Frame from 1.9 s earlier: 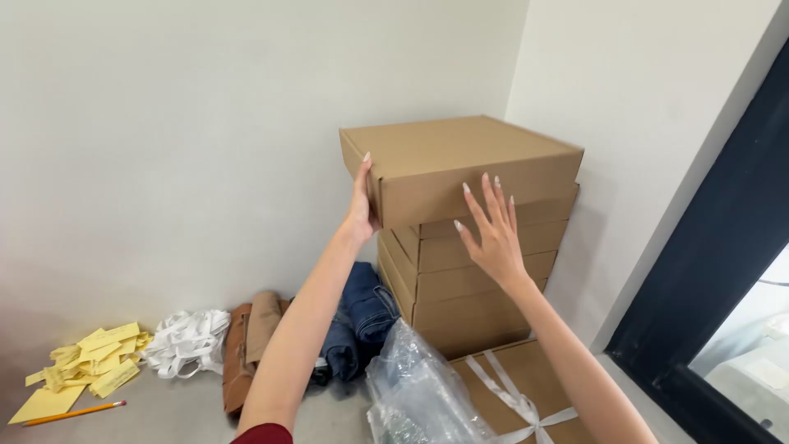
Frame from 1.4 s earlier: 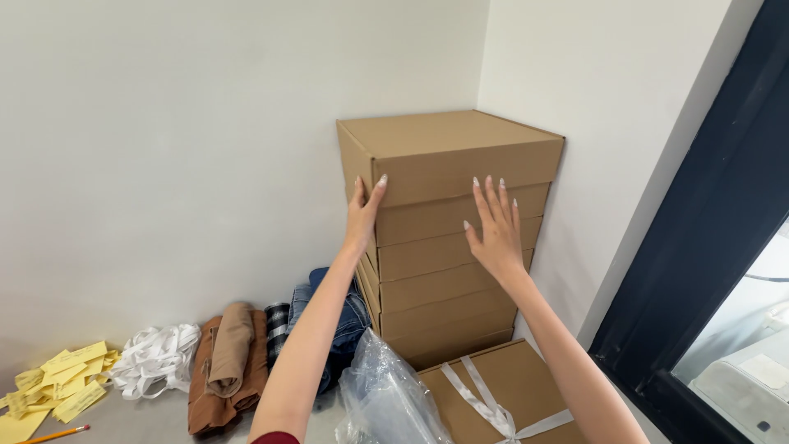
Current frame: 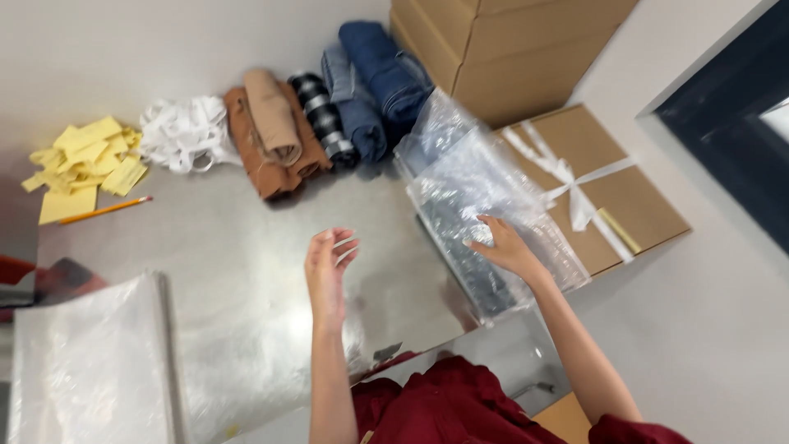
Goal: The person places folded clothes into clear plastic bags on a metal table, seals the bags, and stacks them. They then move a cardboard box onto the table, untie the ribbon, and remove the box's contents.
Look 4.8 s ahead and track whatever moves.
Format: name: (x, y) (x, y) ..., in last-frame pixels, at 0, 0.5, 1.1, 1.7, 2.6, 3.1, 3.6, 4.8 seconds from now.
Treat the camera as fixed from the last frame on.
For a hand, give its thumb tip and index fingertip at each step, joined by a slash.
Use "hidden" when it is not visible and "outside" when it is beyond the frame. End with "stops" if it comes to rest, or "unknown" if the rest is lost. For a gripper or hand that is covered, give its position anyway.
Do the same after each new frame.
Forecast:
rolled dark green garment: (466, 257) (469, 232) (256, 304) (212, 327) stops
clear plastic zip bag: (493, 265) (501, 241) (270, 290) (294, 301) (293, 300) (285, 299) (284, 294) (287, 302)
left hand: (329, 233)/(339, 233) (279, 272)/(294, 272) (287, 297)/(269, 306) (258, 295)/(231, 290) (348, 262)/(352, 263) (345, 193)/(346, 196) (303, 201)/(299, 193) (377, 254)/(382, 262)
right hand: (468, 245)/(478, 218) (471, 249)/(470, 222) (287, 272)/(285, 272) (392, 253)/(396, 242) (359, 187)/(362, 181) (345, 205)/(348, 201) (366, 227)/(368, 226) (367, 246)/(373, 252)

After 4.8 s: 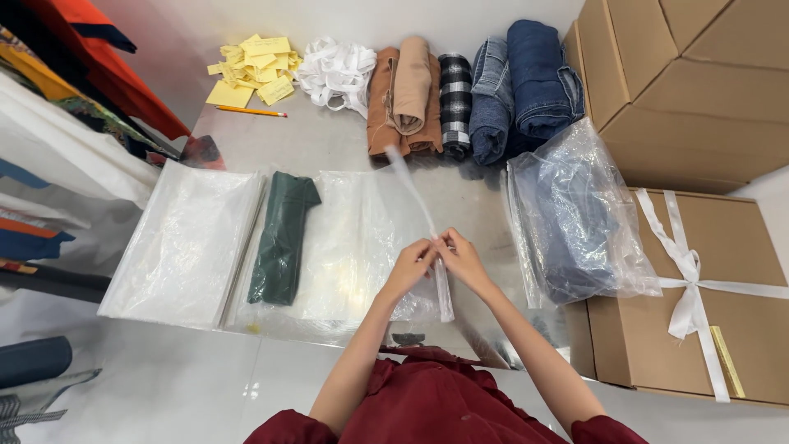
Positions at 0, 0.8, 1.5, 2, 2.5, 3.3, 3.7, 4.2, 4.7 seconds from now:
rolled dark green garment: (282, 238) (282, 238) (282, 238) (282, 238) (297, 250) (471, 264) (552, 252) (443, 198) (469, 125)
clear plastic zip bag: (345, 250) (351, 247) (401, 258) (411, 260) (399, 268) (390, 246) (394, 250) (384, 245) (384, 245)
left hand: (439, 248)/(440, 258) (387, 247)/(393, 255) (325, 242)/(333, 240) (296, 254)/(298, 255) (307, 254)/(313, 247) (261, 225)/(267, 229) (285, 226)/(278, 216) (442, 195)/(443, 192) (465, 113)/(462, 118)
right hand: (434, 237)/(436, 245) (461, 263)/(468, 259) (400, 217)/(374, 233) (330, 258)/(334, 252) (295, 247)/(312, 243) (463, 246)/(494, 245) (545, 248)/(567, 261) (446, 193)/(451, 192) (478, 167)/(491, 152)

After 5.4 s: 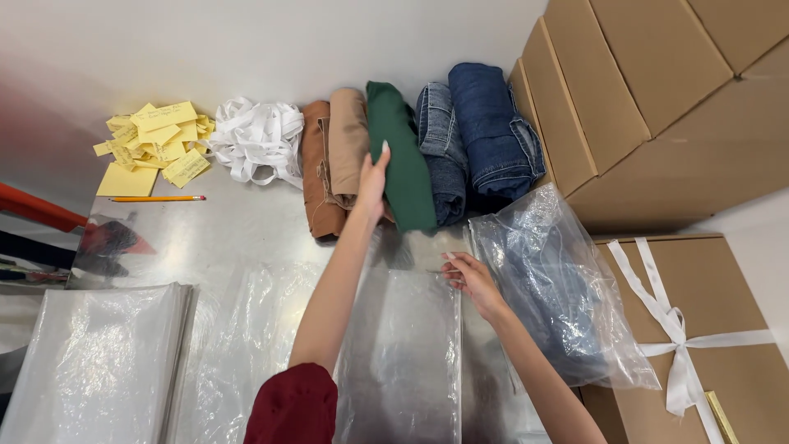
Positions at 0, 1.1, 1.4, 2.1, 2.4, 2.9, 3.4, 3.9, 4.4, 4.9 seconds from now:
rolled dark green garment: (399, 157) (340, 131) stops
clear plastic zip bag: (327, 358) (327, 358) (327, 358) (334, 380) (330, 369) (348, 369) (334, 371) (345, 361) stops
left hand: (389, 144)/(386, 146) (321, 133)/(303, 141) (302, 191)/(286, 193) (289, 325)/(277, 302) (280, 307)/(265, 287) (271, 286)/(249, 268) (242, 298)/(227, 282) (243, 265)/(235, 269) (283, 310)/(276, 285) (328, 381)/(317, 350)
right hand: (450, 255)/(442, 256) (443, 273)/(433, 270) (447, 287)/(438, 282) (301, 359)/(299, 336) (307, 326)/(304, 302) (397, 287)/(409, 264) (348, 314)/(353, 287) (365, 311)/(367, 285) (313, 372)/(309, 345) (340, 370)/(342, 343)

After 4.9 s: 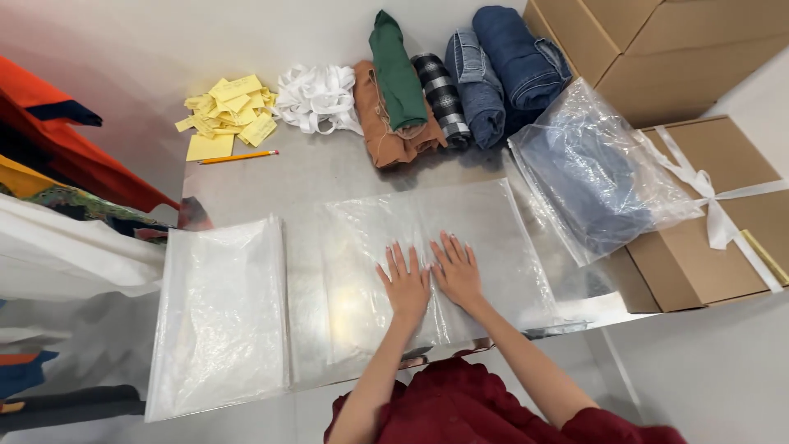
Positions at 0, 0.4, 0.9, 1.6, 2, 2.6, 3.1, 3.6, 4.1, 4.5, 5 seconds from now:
clear plastic zip bag: (432, 265) (419, 267) (424, 266) (425, 261) (422, 269) (414, 271) (412, 279) (411, 282) (417, 279) (409, 274) (414, 273)
left hand: (428, 269)/(411, 248) (356, 277)/(333, 264) (410, 311)/(391, 292) (425, 311)/(401, 287) (493, 331)/(491, 335) (530, 333)/(534, 345) (524, 326)/(528, 337) (511, 317)/(513, 332) (510, 320)/(517, 331) (517, 310)/(525, 324) (484, 341)/(476, 356)
right hand: (433, 264)/(430, 242) (489, 267)/(492, 245) (441, 309)/(433, 289) (546, 279)/(550, 276) (545, 311)/(546, 320) (539, 331)/(542, 344) (533, 278)/(538, 298) (508, 313)/(516, 339) (506, 318)/(508, 337) (512, 289)/(504, 303) (549, 214)/(544, 221)

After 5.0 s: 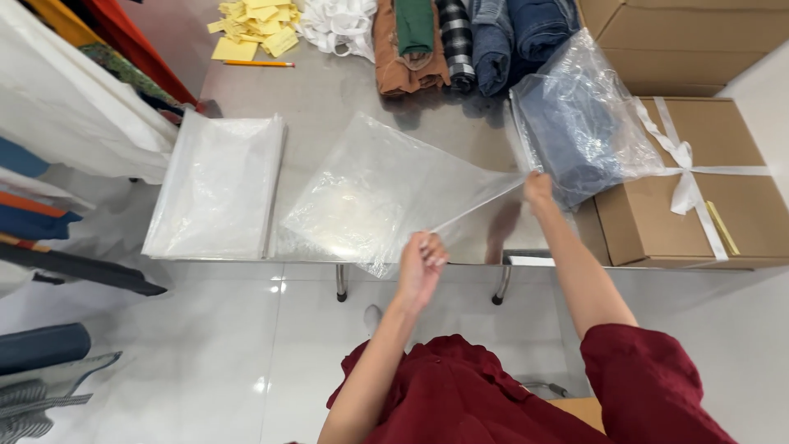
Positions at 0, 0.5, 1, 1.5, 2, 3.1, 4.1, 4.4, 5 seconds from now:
clear plastic zip bag: (394, 195) (365, 193) (361, 194) (360, 189) (358, 185) (367, 180) (226, 145) (240, 176) (207, 174)
left hand: (432, 237)/(421, 247) (306, 213)/(332, 204) (304, 192)/(314, 193) (340, 178)/(331, 177) (325, 168)/(320, 158) (335, 181)/(320, 179) (168, 149)/(165, 149) (189, 187)/(182, 183) (190, 161)/(186, 157)
right hand: (536, 168)/(531, 177) (458, 114)/(448, 126) (377, 128)/(383, 128) (397, 181)/(410, 169) (387, 189)/(403, 175) (335, 205)/(351, 184) (289, 150)/(292, 150) (287, 164)/(294, 176) (291, 149)/(301, 154)

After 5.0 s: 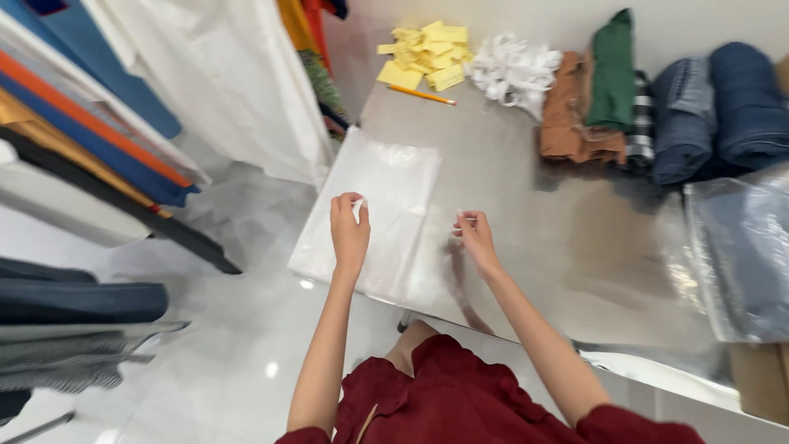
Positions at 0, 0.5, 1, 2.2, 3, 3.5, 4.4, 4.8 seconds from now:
clear plastic bag with folded blue jeans: (742, 257) (742, 257) (742, 257) (688, 270) (642, 284) (640, 290) (647, 298) (643, 297)
left hand: (363, 206)/(360, 200) (569, 206)/(569, 212) (701, 236)/(696, 245) (670, 279)/(660, 290) (560, 300)/(551, 292) (542, 235)/(508, 215) (535, 223)/(533, 234) (539, 212)/(535, 227)
right hand: (460, 214)/(462, 217) (740, 333)/(723, 327) (777, 315)/(776, 317) (739, 289)/(737, 282) (530, 263)/(532, 259) (524, 290)/(529, 289) (537, 216)/(538, 225) (534, 195)/(531, 206)

